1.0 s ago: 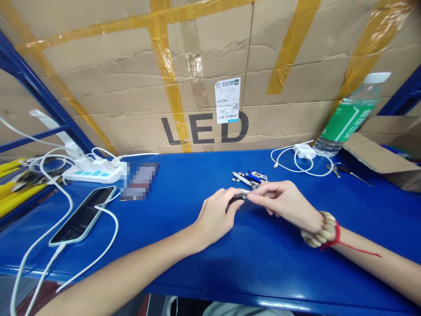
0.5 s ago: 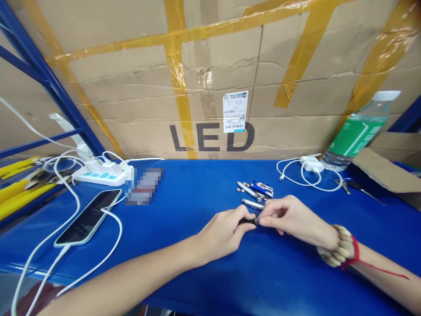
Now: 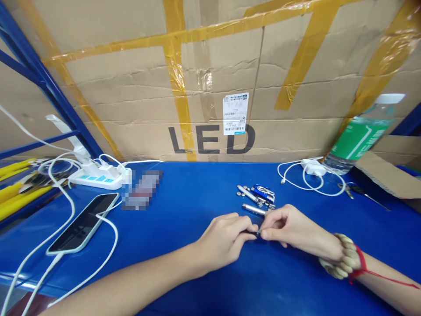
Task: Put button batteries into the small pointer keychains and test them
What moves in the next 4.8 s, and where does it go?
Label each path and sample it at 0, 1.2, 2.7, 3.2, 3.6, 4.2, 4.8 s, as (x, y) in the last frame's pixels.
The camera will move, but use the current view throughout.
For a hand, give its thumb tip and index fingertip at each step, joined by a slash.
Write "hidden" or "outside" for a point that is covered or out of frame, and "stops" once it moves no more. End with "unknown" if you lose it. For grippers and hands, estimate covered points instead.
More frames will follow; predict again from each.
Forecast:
black pointer keychain with silver end cap: (251, 233) (244, 215) (247, 225) (248, 218) (249, 217) (250, 220) (247, 217)
left hand: (252, 232)/(255, 238) (245, 216)/(253, 222) (250, 226)/(254, 230) (250, 221)/(260, 216) (247, 218)/(254, 223) (248, 220)/(255, 226) (251, 220)/(258, 219)
right hand: (256, 240)/(260, 238) (253, 219)/(253, 215) (252, 229)/(265, 235) (253, 217)/(265, 227) (258, 221)/(254, 214) (257, 223)/(257, 221) (257, 219)/(257, 219)

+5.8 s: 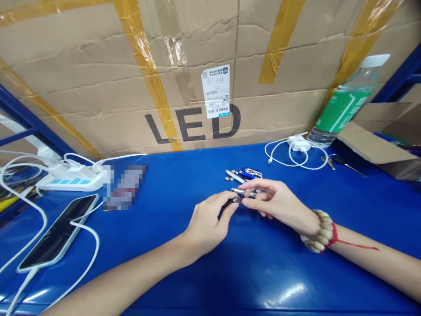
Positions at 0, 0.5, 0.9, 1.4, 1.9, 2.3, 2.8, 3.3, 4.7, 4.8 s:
black pointer keychain with silver end cap: (232, 200) (232, 203) (235, 205) (237, 209) (236, 210) (236, 205) (235, 201) (236, 204) (238, 212) (239, 213)
left hand: (235, 202)/(241, 204) (237, 204)/(243, 209) (236, 208)/(241, 208) (236, 212)/(239, 214) (238, 213)/(245, 202) (236, 207)/(244, 202) (235, 203)/(242, 208) (239, 206)/(246, 204) (240, 215)/(247, 217) (239, 215)/(247, 217)
right hand: (240, 201)/(237, 191) (245, 204)/(240, 201) (247, 203)/(242, 204) (241, 210)/(248, 215) (238, 214)/(250, 217) (238, 206)/(248, 211) (244, 204)/(238, 197) (242, 206)/(240, 200) (244, 215)/(248, 220) (244, 217)/(248, 221)

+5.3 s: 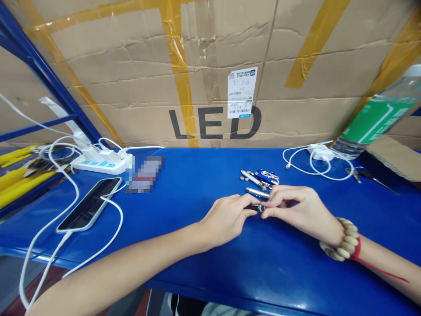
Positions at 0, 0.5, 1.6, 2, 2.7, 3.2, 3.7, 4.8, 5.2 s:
black pointer keychain with silver end cap: (254, 207) (249, 209) (250, 204) (250, 205) (248, 205) (246, 202) (248, 202) stops
left hand: (254, 209)/(262, 210) (256, 212)/(261, 211) (256, 207)/(264, 207) (256, 208)/(259, 206) (254, 208)/(252, 211) (250, 204)/(252, 205) (254, 205)/(262, 202) (253, 202)/(261, 205) (255, 205)/(263, 209)
right hand: (258, 212)/(265, 216) (254, 211)/(260, 222) (263, 205)/(259, 201) (261, 206)/(261, 203) (257, 206)/(260, 206) (254, 201)/(259, 207) (254, 204)/(263, 209) (264, 204)/(261, 199) (267, 208)/(260, 204)

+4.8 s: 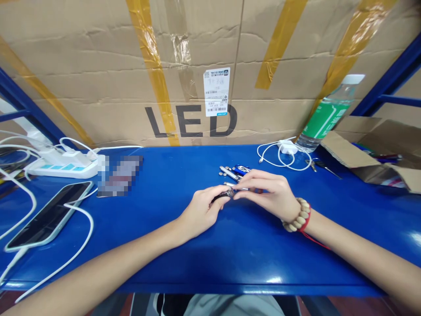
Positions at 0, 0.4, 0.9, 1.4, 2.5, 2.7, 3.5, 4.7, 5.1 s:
left hand: (227, 195)/(235, 197) (230, 198)/(237, 201) (230, 199)/(240, 198) (229, 204)/(228, 207) (228, 198)/(229, 198) (230, 199)/(233, 195) (232, 202)/(242, 199) (229, 202)/(232, 208) (231, 203)/(236, 203)
right hand: (236, 196)/(234, 192) (239, 199)/(233, 196) (235, 199)/(237, 199) (232, 201)/(236, 201) (230, 197)/(239, 201) (232, 198)/(239, 201) (233, 202)/(242, 204) (241, 198)/(237, 200) (232, 206)/(245, 209)

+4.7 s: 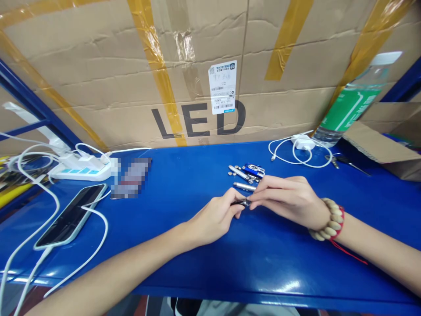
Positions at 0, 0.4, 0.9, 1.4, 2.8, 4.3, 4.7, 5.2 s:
black pointer keychain with silver end cap: (241, 202) (239, 203) (236, 194) (238, 199) stops
left hand: (240, 204)/(243, 210) (242, 205)/(248, 206) (236, 196)/(244, 197) (239, 202)/(244, 204) (242, 201)/(250, 201) (239, 200)/(244, 201) (239, 199)/(247, 194) (238, 198)/(245, 204)
right hand: (253, 200)/(248, 202) (243, 210)/(258, 212) (245, 197)/(245, 192) (252, 198)/(248, 200) (254, 200)/(251, 202) (241, 196)/(249, 206) (241, 197)/(252, 203) (245, 197)/(245, 196)

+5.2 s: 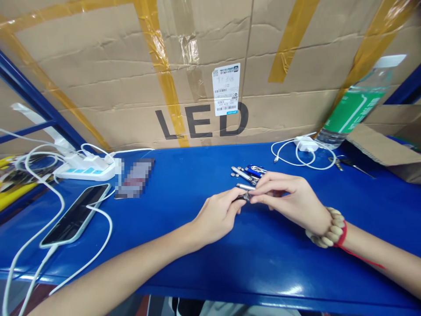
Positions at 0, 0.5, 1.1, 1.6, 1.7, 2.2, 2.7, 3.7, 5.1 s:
black pointer keychain with silver end cap: (242, 197) (240, 204) (242, 204) (246, 204) (247, 204) (250, 210) (248, 207) (242, 192) (243, 198)
left hand: (242, 199)/(249, 205) (245, 206)/(245, 211) (245, 207)/(249, 205) (251, 207)/(255, 207) (249, 206)/(255, 208) (248, 210)/(251, 216) (246, 206)/(249, 212) (239, 194)/(247, 191) (242, 202)/(250, 200)
right hand: (250, 198)/(249, 197) (246, 204)/(251, 208) (248, 210)/(259, 212) (253, 211)/(261, 211) (254, 211)/(261, 211) (252, 214)/(258, 219) (254, 205)/(258, 218) (249, 195)/(246, 186) (252, 200)/(252, 204)

